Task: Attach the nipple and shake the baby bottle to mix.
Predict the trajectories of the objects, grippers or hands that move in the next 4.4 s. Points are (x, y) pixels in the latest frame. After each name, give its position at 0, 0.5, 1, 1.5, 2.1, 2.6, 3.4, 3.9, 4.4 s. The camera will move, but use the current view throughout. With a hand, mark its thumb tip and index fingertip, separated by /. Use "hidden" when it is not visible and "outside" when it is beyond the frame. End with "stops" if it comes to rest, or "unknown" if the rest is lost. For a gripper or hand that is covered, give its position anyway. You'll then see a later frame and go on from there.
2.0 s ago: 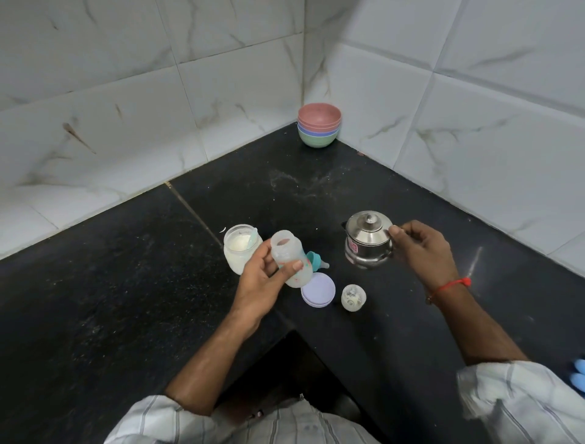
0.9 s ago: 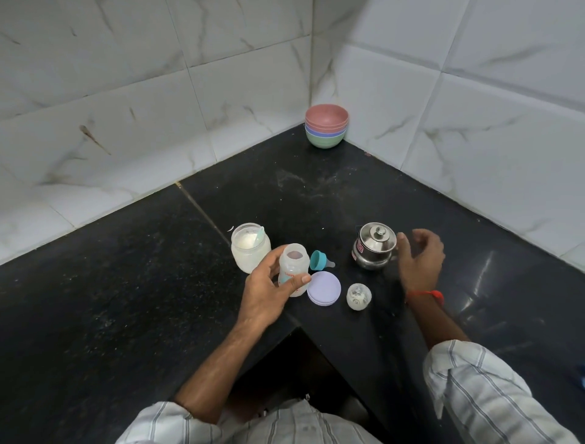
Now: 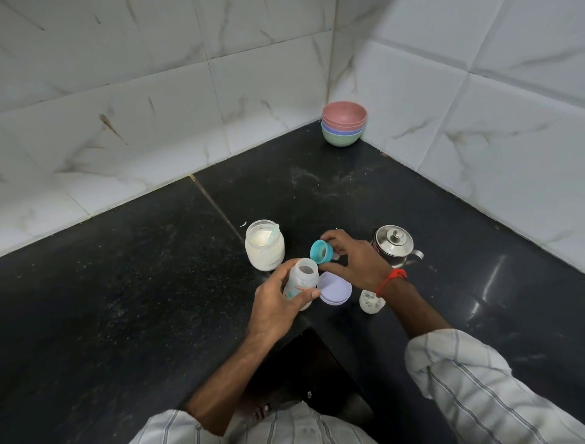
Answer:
clear plastic baby bottle: (301, 283) (313, 285) (326, 283) (323, 291) (327, 287) (332, 272) (338, 274) (387, 239) (402, 239)
bottle nipple with teal screw ring: (323, 252) (330, 272) (347, 266) (341, 268) (346, 259) (354, 250) (368, 250) (445, 224) (467, 228)
left hand: (316, 291)/(301, 259) (334, 298)/(318, 261) (354, 292)/(339, 255) (346, 299)/(331, 261) (350, 291)/(320, 240) (353, 280)/(324, 222) (356, 296)/(313, 216) (295, 250)/(282, 221) (302, 257)/(297, 232)
right hand: (321, 268)/(324, 241) (334, 282)/(319, 257) (341, 252)/(369, 282) (332, 288)/(339, 250) (330, 267)/(333, 254) (338, 257)/(337, 244) (342, 262)/(378, 216) (408, 230)/(442, 203) (435, 226)/(469, 206)

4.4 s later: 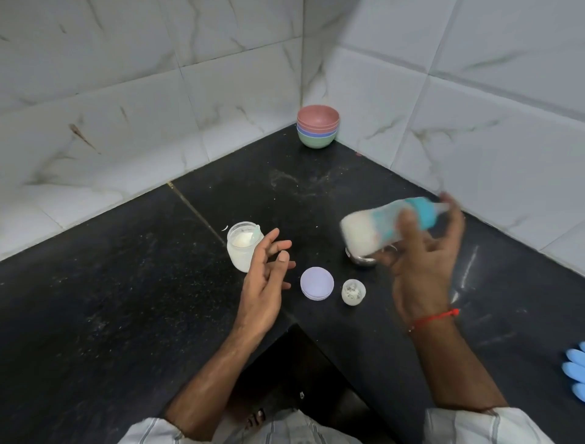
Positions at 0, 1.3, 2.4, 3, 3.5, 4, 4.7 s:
clear plastic baby bottle: (373, 229) (341, 229) (352, 218) (332, 217) (326, 248) (332, 260) (314, 272)
bottle nipple with teal screw ring: (424, 212) (364, 183) (398, 183) (378, 186) (353, 217) (345, 231) (324, 238)
left hand: (282, 253)/(276, 230) (314, 239)/(331, 235) (258, 244)/(293, 252) (259, 250)/(285, 257) (260, 255)/(283, 260) (268, 259)/(291, 264) (338, 286)/(318, 249)
right hand: (399, 215)/(430, 195) (341, 198)/(374, 140) (356, 214)/(417, 148) (331, 222)/(387, 155) (324, 245)/(367, 183) (320, 258)/(351, 196) (301, 269)/(327, 202)

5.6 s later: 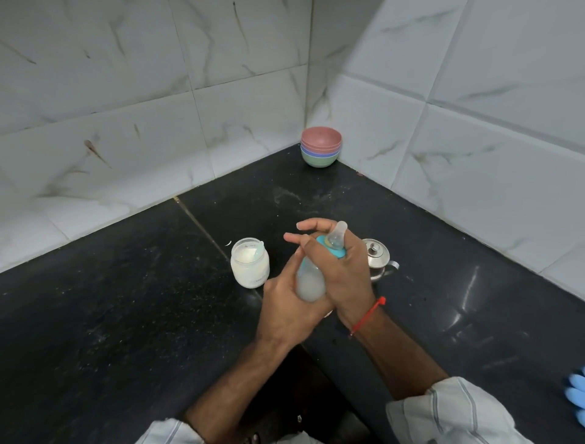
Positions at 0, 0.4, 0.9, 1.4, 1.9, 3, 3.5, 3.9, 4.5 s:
clear plastic baby bottle: (314, 274) (304, 265) (310, 270) (320, 282) (315, 282) (323, 279) (339, 260) (371, 236) (348, 256)
bottle nipple with teal screw ring: (333, 242) (323, 237) (321, 240) (333, 248) (331, 247) (341, 247) (381, 234) (419, 224) (385, 242)
left hand: (340, 290)/(318, 245) (326, 268)/(308, 250) (331, 282)/(317, 261) (338, 305)/(334, 274) (334, 304)/(330, 275) (344, 311)/(320, 250) (280, 286)/(280, 247) (282, 295)/(287, 263) (282, 300)/(288, 271)
right hand: (306, 239)/(303, 230) (302, 242)/(315, 216) (319, 258)/(320, 221) (304, 269)/(319, 206) (291, 253)/(297, 243) (315, 276)/(336, 215) (351, 237)/(384, 204) (381, 223)/(416, 199) (339, 257)/(391, 213)

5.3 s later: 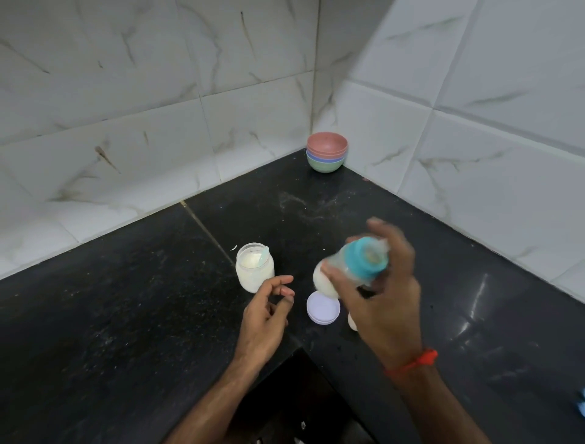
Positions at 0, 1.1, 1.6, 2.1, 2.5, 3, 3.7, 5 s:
clear plastic baby bottle: (336, 273) (346, 249) (335, 283) (341, 256) (343, 253) (335, 292) stops
bottle nipple with teal screw ring: (367, 256) (391, 247) (349, 260) (379, 239) (383, 235) (339, 266) (336, 269) (371, 257)
left hand: (288, 297)/(293, 280) (285, 278)/(293, 265) (291, 277)/(298, 262) (288, 277)/(294, 261) (289, 276)/(296, 261) (295, 275)/(299, 262) stops
right hand: (328, 273)/(374, 227) (337, 254)/(382, 213) (318, 275)/(345, 225) (332, 256)/(395, 204) (334, 251)/(396, 202) (317, 280)/(333, 232) (318, 284)/(317, 241) (335, 271)/(373, 220)

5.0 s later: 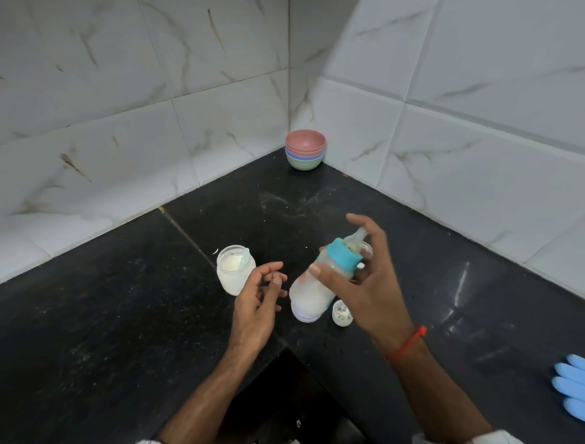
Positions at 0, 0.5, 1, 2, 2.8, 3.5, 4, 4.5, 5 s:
clear plastic baby bottle: (315, 287) (319, 248) (319, 268) (330, 254) (331, 265) (336, 266) (333, 274) (333, 271) (329, 276)
bottle nipple with teal screw ring: (346, 252) (357, 236) (343, 243) (366, 224) (364, 233) (368, 240) (361, 244) (359, 239) (358, 246)
right hand: (311, 268)/(346, 215) (310, 254)/(355, 206) (307, 259)/(347, 206) (337, 226)/(373, 193) (335, 242)/(366, 206) (344, 244)/(366, 218) (338, 250)/(361, 221) (333, 250)/(359, 216) (336, 252)/(359, 224)

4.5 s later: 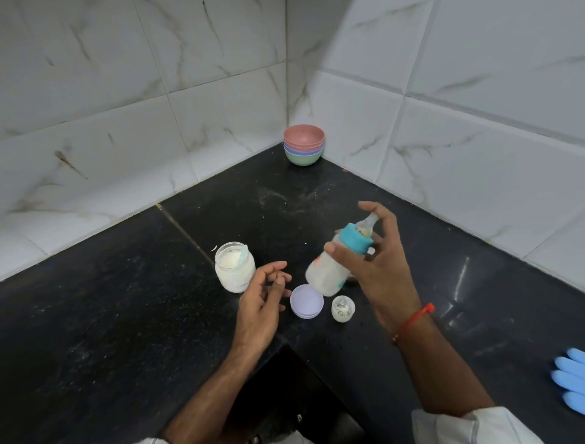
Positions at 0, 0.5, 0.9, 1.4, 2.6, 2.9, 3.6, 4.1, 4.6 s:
clear plastic baby bottle: (332, 268) (328, 273) (326, 266) (323, 265) (329, 267) (327, 261) (346, 247) (338, 254) (342, 261)
bottle nipple with teal screw ring: (357, 235) (357, 242) (360, 235) (358, 233) (353, 248) (358, 240) (381, 217) (371, 217) (367, 226)
left hand: (279, 279)/(285, 264) (278, 280)/(284, 265) (279, 282)/(284, 267) (279, 284)/(285, 269) (280, 286)/(286, 271) (281, 284)/(287, 270) (284, 290)/(292, 275) stops
right hand: (331, 247)/(358, 212) (334, 249)/(358, 220) (336, 243)/(361, 211) (331, 238)/(363, 204) (321, 263)/(360, 221) (324, 254)/(370, 213) (353, 215)/(386, 190) (340, 224)/(374, 188) (338, 233)/(369, 193)

